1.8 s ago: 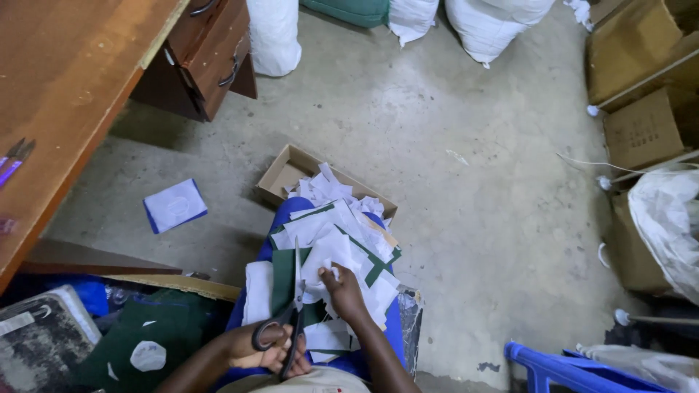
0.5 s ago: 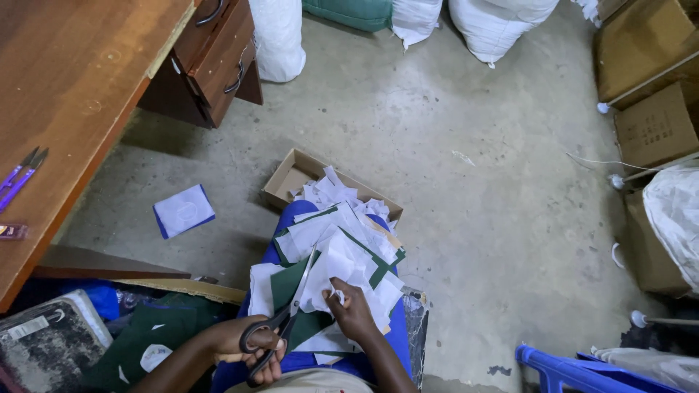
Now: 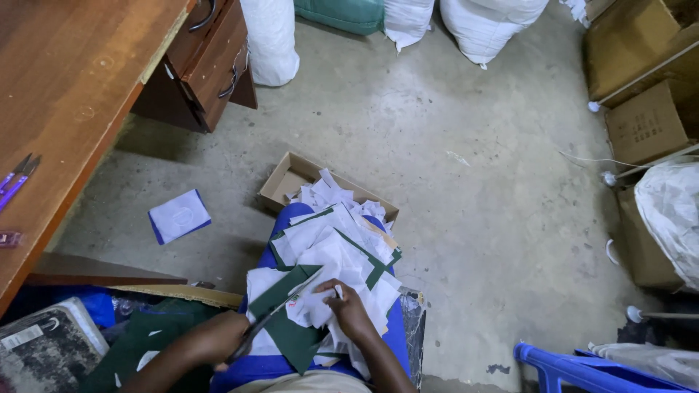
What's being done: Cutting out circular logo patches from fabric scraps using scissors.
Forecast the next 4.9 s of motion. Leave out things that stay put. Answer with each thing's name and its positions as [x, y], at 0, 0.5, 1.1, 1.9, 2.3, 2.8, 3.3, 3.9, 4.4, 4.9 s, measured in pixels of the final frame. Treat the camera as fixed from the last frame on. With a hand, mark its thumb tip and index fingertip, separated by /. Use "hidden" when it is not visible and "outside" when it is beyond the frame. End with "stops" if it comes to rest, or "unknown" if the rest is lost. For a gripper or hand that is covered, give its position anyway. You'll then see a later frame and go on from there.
black-handled scissors: [273, 312] [284, 317] [308, 300] [316, 297] [318, 286] [319, 287] [261, 241] [329, 201] [321, 200] [336, 211]
green fabric piece with logo patch: [300, 309] [309, 301] [327, 258] [342, 273] [338, 269] [344, 274] [360, 273] [381, 293] [381, 293] [363, 260]
bunch of white backing scraps: [339, 297] [337, 287] [338, 270] [355, 279] [349, 272] [356, 283] [384, 266] [399, 269] [415, 264] [381, 233]
stack of green and white fabric pieces: [339, 251] [339, 251] [339, 251] [339, 251] [339, 251] [339, 251] [339, 251] [339, 287] [338, 302] [338, 302]
left hand: [247, 342]/[251, 353] [273, 352]/[271, 361] [304, 327]/[313, 348] [312, 329]/[311, 347] [317, 316]/[318, 332] [314, 315]/[304, 332] [270, 279]/[256, 273] [326, 237]/[318, 227] [307, 237]/[303, 225] [342, 249]/[334, 240]
right hand: [329, 301]/[318, 294] [323, 279]/[333, 270] [325, 259]/[324, 260] [339, 261]/[337, 248] [335, 265]/[331, 258] [355, 279]/[348, 270] [381, 253]/[379, 229] [381, 250]/[376, 237] [414, 250]/[409, 240] [367, 238]/[360, 230]

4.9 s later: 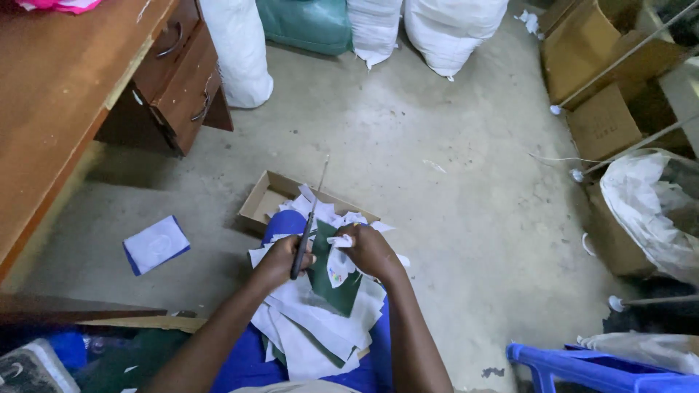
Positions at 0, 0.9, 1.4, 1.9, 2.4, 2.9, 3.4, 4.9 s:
black-handled scissors: [309, 223] [270, 283] [261, 335] [276, 322] [251, 244] [283, 229] [209, 267] [293, 250]
green fabric piece with logo patch: [336, 267] [304, 283] [303, 279] [299, 279] [301, 285] [304, 286] [258, 309] [127, 377]
green fabric piece with white backing: hidden hidden hidden hidden hidden hidden [326, 290] [308, 293]
bunch of white backing scraps: [354, 240] [318, 291] [314, 288] [310, 289] [335, 298] [348, 294] [376, 313] [324, 322]
left hand: [318, 260]/[310, 252] [282, 311]/[279, 312] [248, 374]/[247, 391] [275, 350]/[277, 371] [255, 283]/[244, 281] [271, 262]/[267, 264] [223, 302]/[225, 279] [281, 278]/[274, 276]
right hand: [340, 246]/[334, 239] [301, 274]/[299, 281] [305, 268]/[301, 283] [302, 278]/[298, 287] [328, 288]/[323, 278] [350, 290]/[332, 293] [357, 290]/[363, 298] [310, 292]/[311, 287]

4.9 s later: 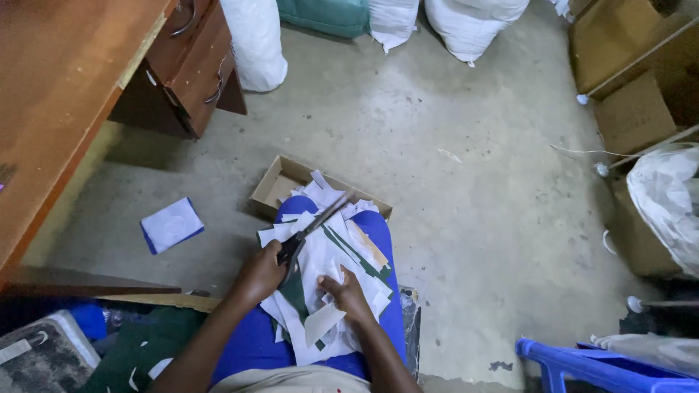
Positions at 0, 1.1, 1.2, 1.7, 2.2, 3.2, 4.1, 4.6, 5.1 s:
black-handled scissors: [303, 235] [268, 329] [263, 337] [270, 327] [290, 304] [254, 312] [269, 323] [269, 321] [230, 334]
green fabric piece with white backing: [317, 278] [314, 267] [309, 266] [308, 266] [308, 269] [293, 272] [293, 291] [290, 301] [291, 305]
bunch of white backing scraps: [332, 308] [326, 296] [323, 294] [319, 307] [322, 317] [321, 302] [327, 309] [322, 315] [329, 319]
left hand: [289, 262]/[283, 260] [246, 377]/[238, 390] [244, 384]/outside [258, 367]/[249, 381] [288, 335]/[293, 350] [236, 340]/[227, 351] [253, 362]/[259, 369] [257, 360]/[248, 375] [212, 353]/[199, 372]
right hand: [318, 277]/[319, 272] [325, 257]/[321, 246] [320, 256]/[322, 249] [311, 270]/[311, 267] [307, 281]/[309, 274] [309, 268]/[332, 259] [310, 299]/[324, 268] [310, 312]/[307, 304] [315, 278]/[309, 288]

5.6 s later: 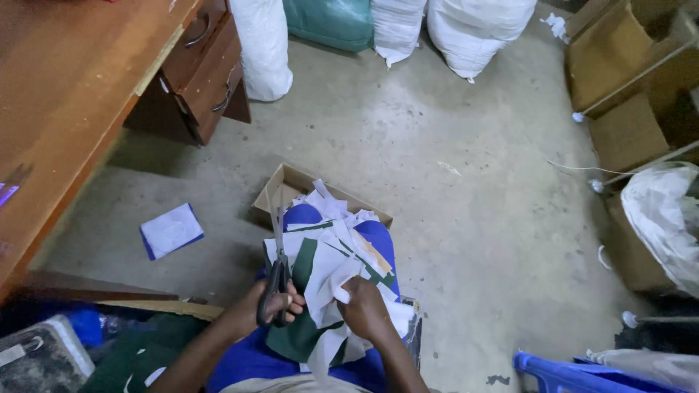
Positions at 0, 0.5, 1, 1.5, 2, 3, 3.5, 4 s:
black-handled scissors: [280, 255] [291, 249] [317, 243] [294, 322] [301, 329] [312, 319] [281, 313] [286, 325]
green fabric piece with white backing: [311, 300] [323, 302] [322, 309] [335, 301] [331, 295] [329, 296] [316, 312] [320, 305]
bunch of white backing scraps: [341, 317] [343, 314] [342, 311] [365, 313] [363, 312] [356, 322] [350, 326] [354, 312]
left hand: [292, 296]/[297, 294] [310, 281]/[307, 278] [329, 280]/[326, 277] [278, 361]/[272, 374] [285, 360]/[283, 377] [300, 343]/[298, 364] [263, 334]/[254, 348] [258, 364]/[251, 374]
right hand: [339, 296]/[339, 299] [329, 284]/[326, 277] [328, 280]/[331, 282] [350, 274]/[346, 270] [345, 276]/[342, 274] [341, 298]/[349, 288] [356, 276]/[340, 286] [346, 277]/[344, 274]

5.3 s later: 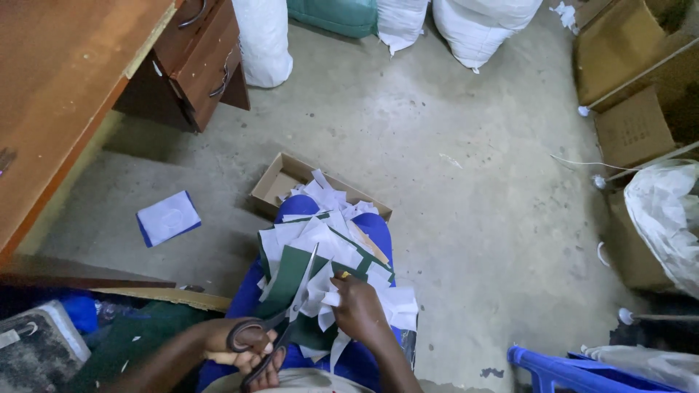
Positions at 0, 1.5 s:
black-handled scissors: [292, 312] [281, 295]
green fabric piece with white backing: [311, 295] [317, 281]
bunch of white backing scraps: [336, 306] [350, 317]
left hand: [272, 348]/[279, 364] [271, 316]/[268, 338]
right hand: [332, 300]/[323, 291] [313, 324]/[301, 314]

